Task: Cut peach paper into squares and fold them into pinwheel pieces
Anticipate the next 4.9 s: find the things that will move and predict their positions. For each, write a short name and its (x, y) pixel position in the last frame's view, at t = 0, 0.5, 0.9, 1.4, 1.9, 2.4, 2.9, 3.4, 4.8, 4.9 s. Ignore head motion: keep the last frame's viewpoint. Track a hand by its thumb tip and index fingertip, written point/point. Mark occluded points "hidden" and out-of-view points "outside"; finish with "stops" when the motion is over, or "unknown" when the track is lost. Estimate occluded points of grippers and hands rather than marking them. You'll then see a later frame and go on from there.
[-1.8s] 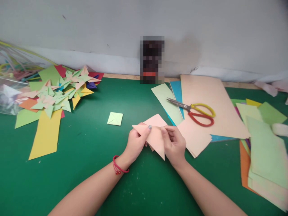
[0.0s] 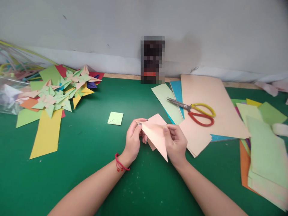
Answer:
folded peach paper triangle: (157, 136) (156, 135) (156, 136) (155, 137) (153, 144) (151, 146) (149, 139) (148, 138) (151, 135) (151, 135)
left hand: (142, 123)/(146, 122) (136, 120)/(144, 119) (143, 122)/(151, 123) (151, 131)/(148, 143) (151, 146)/(151, 155) (148, 148)/(149, 150) (146, 146)/(146, 150) (145, 145)/(147, 152) (134, 139)/(134, 141) (133, 139)/(133, 141)
right hand: (164, 129)/(164, 129) (165, 128)/(164, 129) (164, 129)/(163, 129) (163, 129)/(162, 129) (162, 137)/(162, 137) (163, 144)/(162, 141) (154, 150)/(153, 150) (157, 149)/(156, 146) (166, 147)/(167, 145) (166, 147)/(167, 145)

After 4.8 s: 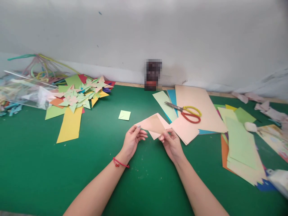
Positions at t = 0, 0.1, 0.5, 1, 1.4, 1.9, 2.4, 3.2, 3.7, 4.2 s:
folded peach paper triangle: (153, 125) (153, 125) (155, 124) (154, 124) (155, 125) (164, 130) (153, 134) stops
left hand: (141, 127)/(141, 130) (140, 127)/(140, 129) (141, 127)/(141, 128) (137, 125)/(141, 130) (143, 128)/(146, 129) (155, 140)/(158, 143) (148, 135)/(150, 127) (145, 135)/(157, 131) (148, 136)/(156, 132) (152, 140)/(155, 139)
right hand: (164, 132)/(165, 133) (164, 133)/(165, 133) (167, 131)/(168, 134) (166, 131)/(168, 134) (168, 129)/(169, 131) (165, 130)/(164, 126) (154, 139)/(160, 121) (161, 132)/(165, 120) (164, 130)/(163, 126) (162, 130)/(162, 129)

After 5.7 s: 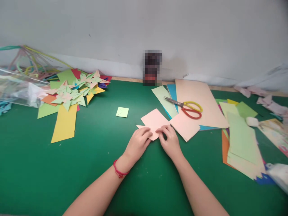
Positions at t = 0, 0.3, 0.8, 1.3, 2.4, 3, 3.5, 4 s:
left hand: (150, 138)/(154, 135) (151, 135)/(152, 134) (150, 130)/(151, 130) (150, 131)/(151, 126) (150, 130)/(151, 128) stops
right hand: (161, 132)/(156, 132) (158, 136)/(157, 135) (157, 131)/(157, 133) stops

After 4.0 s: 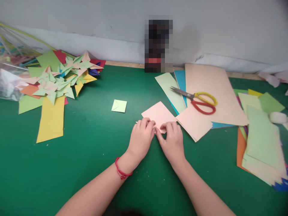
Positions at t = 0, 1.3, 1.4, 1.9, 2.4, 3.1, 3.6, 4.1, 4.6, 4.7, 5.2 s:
left hand: (154, 129)/(155, 125) (145, 132)/(156, 125) (146, 132)/(156, 124) (149, 132)/(155, 127) (149, 133)/(155, 125) (149, 132)/(154, 124) (153, 132)/(155, 124) (152, 134)/(155, 124) (154, 131)/(155, 125) (154, 130)/(154, 125) (150, 129)/(154, 124)
right hand: (157, 129)/(161, 129) (163, 130)/(160, 127) (162, 130)/(160, 128) (157, 131)/(159, 128) (157, 132)/(159, 129) (157, 133)/(159, 128) (156, 133)/(159, 128) (157, 130)/(159, 128) (157, 130)/(159, 127) (157, 130)/(159, 127) (163, 133)/(159, 128)

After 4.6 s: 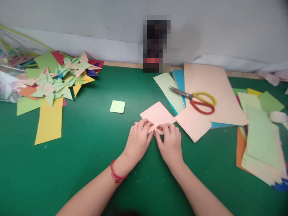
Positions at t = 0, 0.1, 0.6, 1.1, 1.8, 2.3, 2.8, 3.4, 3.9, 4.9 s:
left hand: (152, 131)/(153, 125) (152, 131)/(153, 125) (149, 130)/(153, 125) (146, 133)/(154, 125) (147, 130)/(151, 125) (149, 131)/(145, 118) (151, 133)/(148, 116) (150, 133)/(156, 123) (147, 126)/(147, 130) (148, 131)/(154, 129)
right hand: (156, 131)/(158, 128) (156, 131)/(158, 128) (162, 133)/(158, 128) (163, 133)/(158, 130) (162, 129)/(162, 127) (165, 132)/(163, 129) (156, 136)/(155, 132) (162, 133)/(163, 129) (161, 132)/(156, 129) (165, 128)/(166, 120)

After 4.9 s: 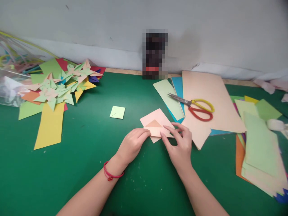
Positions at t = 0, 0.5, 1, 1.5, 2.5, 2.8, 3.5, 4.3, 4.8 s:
left hand: (147, 138)/(153, 136) (146, 133)/(149, 133) (149, 129)/(151, 126) (150, 128)/(151, 125) (150, 129)/(150, 125) (150, 129)/(151, 125) (147, 128)/(151, 125) (150, 128)/(150, 125) (151, 130)/(150, 126)
right hand: (164, 134)/(165, 126) (162, 134)/(161, 134) (162, 130)/(163, 132) (162, 129)/(164, 129) (162, 128)/(164, 129) (162, 129)/(164, 129) (161, 128)/(163, 129) (157, 131)/(163, 127) (162, 131)/(163, 128)

